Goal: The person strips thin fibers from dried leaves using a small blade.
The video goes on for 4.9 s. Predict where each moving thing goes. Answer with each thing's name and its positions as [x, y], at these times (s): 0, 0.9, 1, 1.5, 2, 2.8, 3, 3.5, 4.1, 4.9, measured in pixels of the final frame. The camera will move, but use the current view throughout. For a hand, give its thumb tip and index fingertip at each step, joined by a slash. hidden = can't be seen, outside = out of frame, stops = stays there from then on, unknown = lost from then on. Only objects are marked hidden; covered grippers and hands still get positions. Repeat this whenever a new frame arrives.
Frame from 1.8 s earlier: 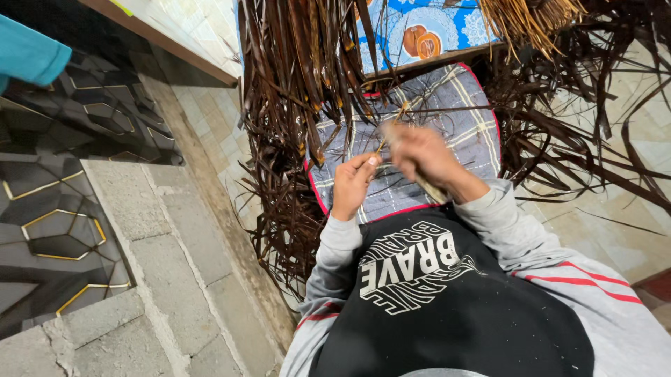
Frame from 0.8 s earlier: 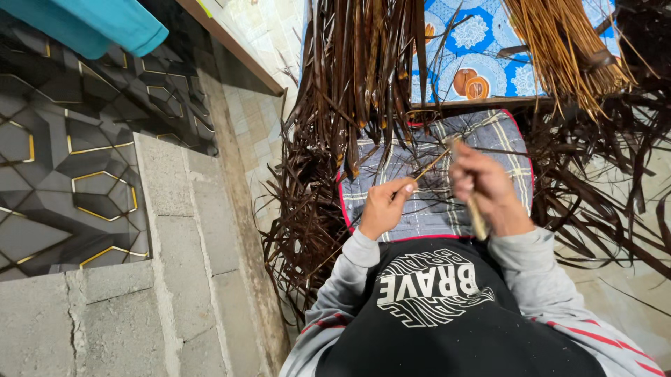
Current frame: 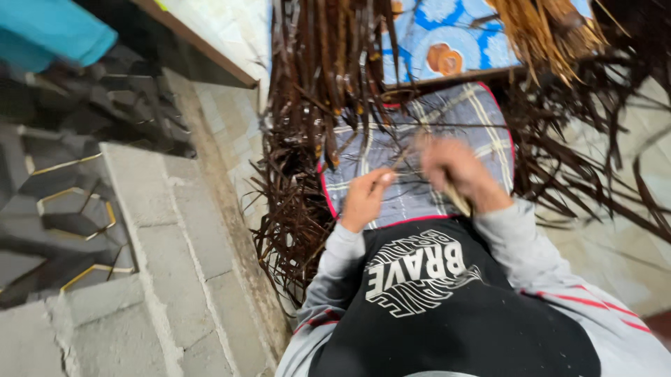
small knife with pale handle: [440, 176] [556, 106] [605, 100] [569, 27] [508, 72] [426, 132] [451, 115] [462, 146] [458, 133] [463, 136]
thin tan leaf rib: [446, 124] [521, 100] [567, 68] outside hidden hidden hidden hidden hidden hidden
left hand: [388, 176]/[395, 173] [285, 172]/[295, 170] [251, 185]/[251, 180] [327, 184]/[330, 180] [401, 166]/[401, 165] [428, 178]/[422, 173] [436, 190]/[433, 162] [382, 157]/[380, 158] [421, 173]/[413, 141] [344, 142]/[339, 147]
right hand: [426, 156]/[425, 170] [549, 105]/[546, 103] [598, 101]/[586, 94] [561, 25]/[574, 16] [534, 43]/[552, 32] [413, 129]/[411, 138] [456, 92]/[438, 87] [459, 157]/[457, 128] [456, 132]/[455, 118] [461, 128]/[461, 113]

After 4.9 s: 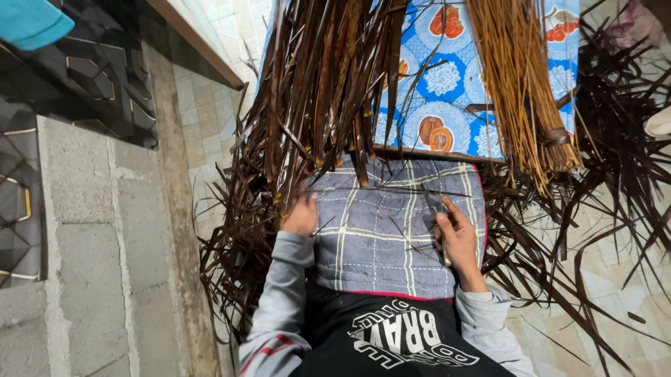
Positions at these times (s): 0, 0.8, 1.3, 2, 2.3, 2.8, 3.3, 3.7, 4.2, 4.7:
small knife with pale handle: [441, 223] [394, 242] [471, 225] [466, 204] [496, 216] [394, 239] [444, 210] [387, 229] [462, 221] [438, 211]
left hand: [321, 191]/[314, 192] [291, 213]/[289, 208] [363, 273]/[358, 244] [377, 288]/[384, 283] [371, 301]/[373, 299] [356, 258]/[355, 238] [319, 242]/[314, 225] [329, 245]/[324, 229] [335, 243]/[327, 230] [334, 241]/[327, 229]
right hand: [441, 215]/[444, 199] [390, 253]/[377, 234] [456, 233]/[456, 214] [466, 213]/[474, 193] [490, 220]/[494, 222] [395, 248]/[387, 230] [437, 223]/[441, 197] [388, 233]/[382, 219] [456, 226]/[463, 207] [447, 224]/[445, 215]

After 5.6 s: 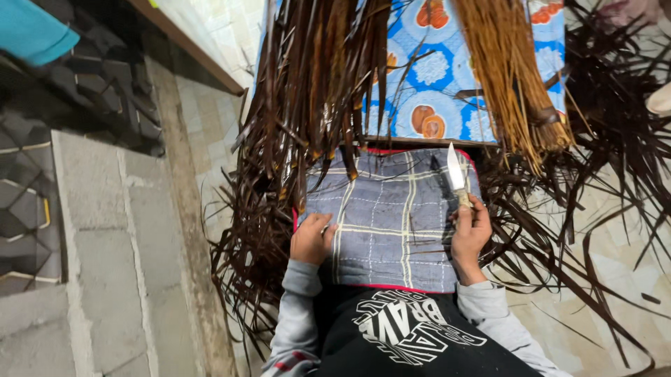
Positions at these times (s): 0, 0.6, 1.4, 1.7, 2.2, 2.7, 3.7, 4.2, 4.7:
small knife with pale handle: [461, 191] [460, 194] [460, 197] [439, 213] [381, 251] [366, 260] [382, 233] [381, 244] [374, 244]
long brown dried leaf with midrib: hidden hidden [331, 73] [328, 96] [320, 147] [385, 145] [453, 226] [465, 238] [493, 234]
left hand: [337, 227]/[333, 217] [355, 170]/[348, 162] [338, 154]/[341, 145] [326, 165]/[342, 164] [328, 214]/[338, 212] [330, 228]/[330, 212] [357, 252]/[366, 240] [340, 261]/[352, 252] [328, 262]/[338, 253]
right hand: [465, 204]/[471, 195] [466, 207]/[471, 197] [465, 207]/[470, 199] [439, 225]/[453, 213] [370, 273]/[383, 236] [361, 284]/[358, 258] [383, 245]/[385, 246] [382, 253]/[381, 246] [380, 255]/[379, 245]

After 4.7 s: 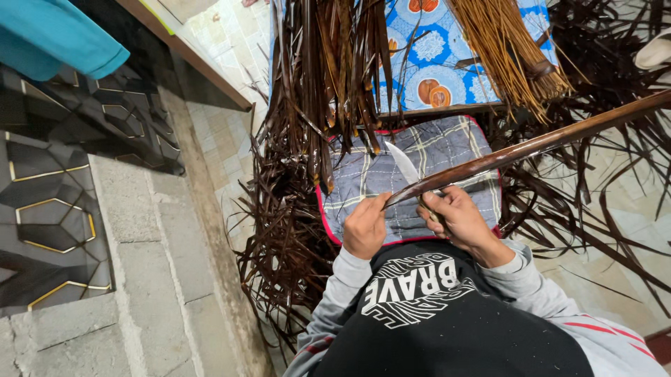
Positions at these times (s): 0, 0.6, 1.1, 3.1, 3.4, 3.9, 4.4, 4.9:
small knife with pale handle: [418, 188] [477, 151] [422, 175] [597, 182] [476, 161] [420, 163] [429, 158] [466, 141]
long brown dried leaf with midrib: [535, 147] [521, 135] [494, 148] [346, 159] [355, 139] [419, 110] [371, 90] [314, 132]
dark brown leaf strip: hidden hidden hidden hidden hidden hidden [421, 142] [449, 130]
left hand: [381, 206]/[389, 195] [349, 206]/[349, 196] [395, 186]/[401, 166] [249, 183]/[248, 175] [335, 167]/[328, 154] [386, 172]/[389, 156] [378, 167]/[378, 157] [368, 178]/[374, 171]
right hand: [426, 196]/[423, 190] [479, 157]/[476, 150] [421, 183]/[414, 175] [620, 167]/[618, 171] [458, 170]/[462, 162] [400, 166]/[408, 169] [411, 157]/[419, 162] [456, 129]/[458, 134]

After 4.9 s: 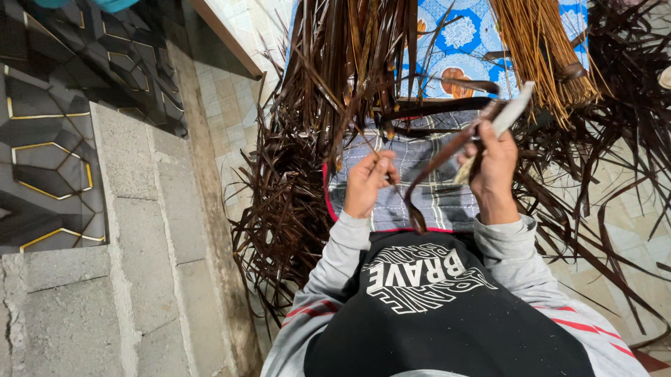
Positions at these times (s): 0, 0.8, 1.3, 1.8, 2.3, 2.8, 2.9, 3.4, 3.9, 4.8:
small knife with pale handle: [493, 134] [443, 161] [445, 160] [458, 156] [569, 157] [524, 158] [492, 158] [434, 170] [439, 163] [429, 183]
long brown dried leaf with midrib: [335, 105] [374, 70] [375, 69] [365, 77] [333, 79] [375, 77] [377, 76] [383, 83] [397, 84] [455, 109]
dark brown leaf strip: [477, 120] [442, 93] [437, 97] [459, 105] [512, 137] [490, 150] [490, 149] hidden hidden hidden
left hand: [385, 160]/[392, 154] [403, 152]/[405, 146] [405, 146]/[411, 138] [393, 144]/[398, 136] [364, 140]/[365, 125] [387, 145]/[388, 128] [390, 146]/[394, 129] [400, 153]/[407, 140] [390, 149]/[400, 131] [399, 165]/[408, 169]
right hand: [485, 120]/[485, 126] [418, 162]/[427, 160] [425, 161]/[434, 158] [431, 156]/[441, 152] [558, 134]/[577, 139] [537, 153]/[517, 138] [472, 148]/[471, 150] [442, 163]/[416, 162] [448, 153]/[425, 139] [417, 183]/[400, 152]

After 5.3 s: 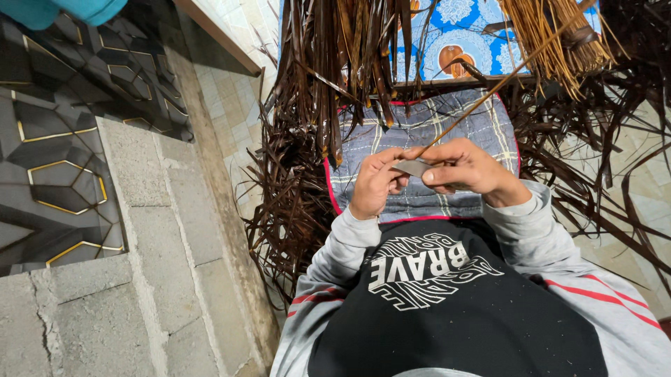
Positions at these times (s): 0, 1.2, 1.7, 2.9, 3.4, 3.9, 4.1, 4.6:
small knife with pale handle: [438, 175] [440, 172] [452, 167] [438, 180] [457, 172] [441, 190] [468, 170] [446, 180]
long brown dried leaf with midrib: [498, 86] [487, 80] [464, 64] [479, 83] [498, 97] [519, 88] [513, 93] [537, 78]
left hand: [402, 165]/[415, 158] [405, 159]/[420, 153] [407, 149]/[416, 147] [409, 151]/[415, 150] [405, 160]/[413, 153] [405, 160]/[409, 152] [391, 164]/[397, 156] [394, 149]/[401, 138]
right hand: [428, 176]/[411, 157] [424, 168]/[410, 152] [435, 154]/[421, 134] [424, 156]/[411, 133] [445, 146]/[434, 124] [423, 168]/[411, 146] [458, 139]/[447, 111] [434, 154]/[429, 127]

